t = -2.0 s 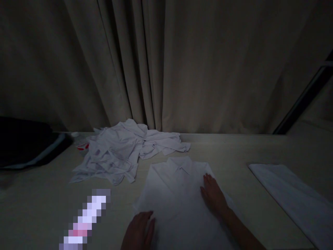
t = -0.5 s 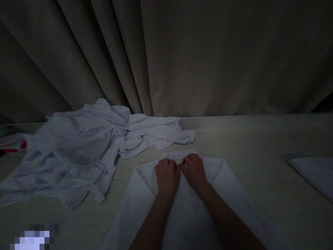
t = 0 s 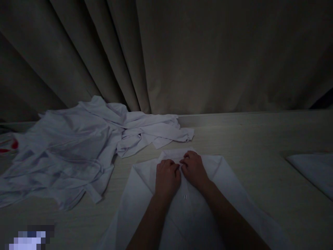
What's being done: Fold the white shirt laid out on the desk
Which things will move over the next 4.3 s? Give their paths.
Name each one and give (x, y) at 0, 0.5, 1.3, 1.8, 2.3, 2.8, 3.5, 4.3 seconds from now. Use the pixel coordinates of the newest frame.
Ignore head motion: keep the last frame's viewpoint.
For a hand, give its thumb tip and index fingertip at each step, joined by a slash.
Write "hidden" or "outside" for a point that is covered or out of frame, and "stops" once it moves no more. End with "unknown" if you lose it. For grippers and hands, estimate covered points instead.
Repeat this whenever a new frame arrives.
left hand: (177, 169)/(180, 167) (178, 169)/(180, 167) (183, 173)/(188, 164) (188, 172)/(188, 165) (188, 173)/(186, 163) (170, 163)/(166, 153) (174, 164)/(165, 152) (177, 166)/(169, 155)
right hand: (184, 163)/(180, 163) (183, 164)/(180, 163) (192, 162)/(187, 160) (195, 157)/(193, 156) (194, 159)/(195, 150) (188, 160)/(190, 149) (187, 161)/(195, 149) (186, 161)/(193, 150)

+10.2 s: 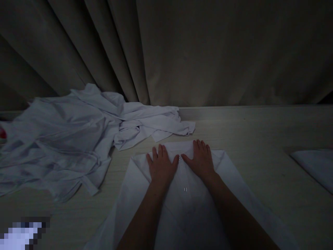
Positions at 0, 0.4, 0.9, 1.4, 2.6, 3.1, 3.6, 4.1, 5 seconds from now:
white collared button-up shirt: (187, 206) (187, 207) (187, 210) (184, 217) (184, 216) (185, 216) (188, 220) (185, 217) (187, 217)
left hand: (177, 156)/(163, 146) (177, 155)/(163, 145) (177, 156)/(165, 145) (121, 156)/(124, 152) (129, 162)/(128, 165) (130, 157)/(126, 163) (130, 162)/(126, 167) (130, 157)/(127, 164) (129, 156)/(128, 160)
right hand: (183, 155)/(194, 142) (183, 155)/(195, 142) (183, 153)/(195, 140) (233, 149)/(224, 146) (223, 152)/(224, 152) (224, 151)/(224, 151) (227, 152)/(227, 157) (224, 150)/(225, 155) (225, 150)/(225, 153)

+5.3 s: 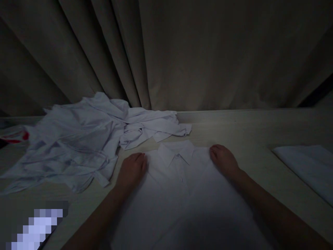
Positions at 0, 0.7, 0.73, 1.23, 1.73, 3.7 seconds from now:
white collared button-up shirt: (184, 205) (184, 205) (184, 205) (184, 203) (184, 204) outside
left hand: (147, 160)/(146, 156) (155, 166)/(146, 155) (156, 166)/(146, 155) (164, 161)/(157, 151) (164, 161)/(156, 151) unknown
right hand: (211, 152)/(209, 151) (205, 158)/(208, 149) (204, 158)/(207, 149) (193, 157)/(196, 148) (193, 158)/(197, 147) unknown

